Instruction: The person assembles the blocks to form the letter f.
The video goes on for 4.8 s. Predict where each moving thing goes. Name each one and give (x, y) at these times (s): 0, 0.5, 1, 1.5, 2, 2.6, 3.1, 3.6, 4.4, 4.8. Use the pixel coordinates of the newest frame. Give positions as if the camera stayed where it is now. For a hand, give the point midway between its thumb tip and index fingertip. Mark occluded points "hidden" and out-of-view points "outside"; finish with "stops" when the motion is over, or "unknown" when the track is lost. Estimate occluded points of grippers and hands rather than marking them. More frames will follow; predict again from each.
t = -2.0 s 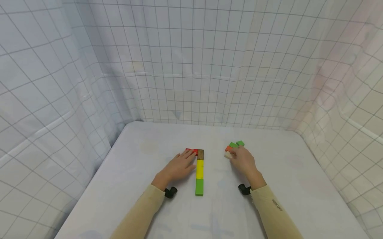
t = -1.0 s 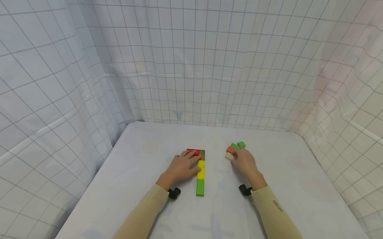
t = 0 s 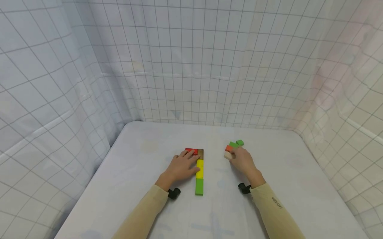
beige wooden block: (229, 155) (227, 153) (221, 150) (214, 150) (209, 153) stops
right hand: (224, 156) (223, 153) (216, 150) (209, 150) (203, 153) (203, 153) (203, 153) (202, 152) (215, 146) (222, 145)

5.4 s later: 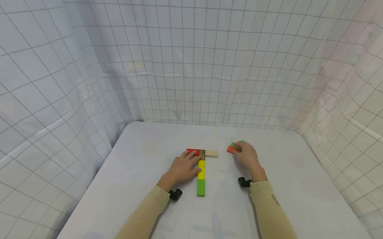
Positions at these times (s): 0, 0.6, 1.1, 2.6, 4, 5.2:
orange rectangular block: (232, 150) (232, 151) (232, 152) (231, 142) (211, 132) (203, 143)
right hand: (228, 149) (228, 151) (228, 153) (225, 141) (206, 128) (196, 139)

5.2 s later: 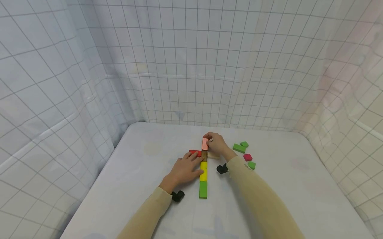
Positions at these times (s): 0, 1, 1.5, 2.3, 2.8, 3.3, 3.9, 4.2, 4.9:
right hand: (199, 140) (197, 144) (197, 144) (197, 144) (197, 143) (202, 141) (215, 141) (222, 143) (231, 148)

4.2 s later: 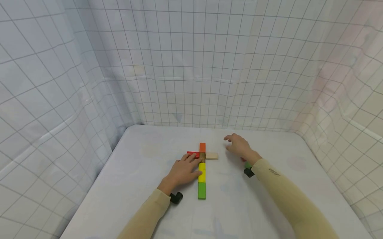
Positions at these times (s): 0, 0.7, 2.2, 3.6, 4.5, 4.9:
green rectangular block: hidden (236, 148) (235, 148) (226, 141) (212, 139) (210, 137)
right hand: (219, 144) (228, 148) (229, 149) (220, 141) (207, 139) (204, 138)

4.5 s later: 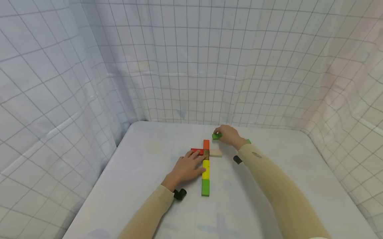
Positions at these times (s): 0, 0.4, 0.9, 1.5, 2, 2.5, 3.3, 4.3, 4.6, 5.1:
right hand: (211, 136) (208, 135) (205, 136) (206, 136) (207, 135) (207, 135) (207, 135) (218, 135) (227, 136) (238, 139)

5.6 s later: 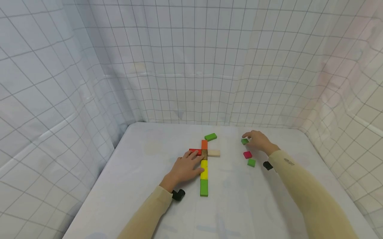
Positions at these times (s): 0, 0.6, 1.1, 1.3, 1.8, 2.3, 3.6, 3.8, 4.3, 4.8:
small green square block: (245, 141) (245, 141) (245, 141) (245, 141) (245, 141) (244, 140) (232, 133) (229, 132) (222, 132) (221, 135)
right hand: (238, 142) (238, 142) (238, 143) (238, 143) (239, 143) (237, 141) (225, 134) (222, 134) (215, 134) (214, 136)

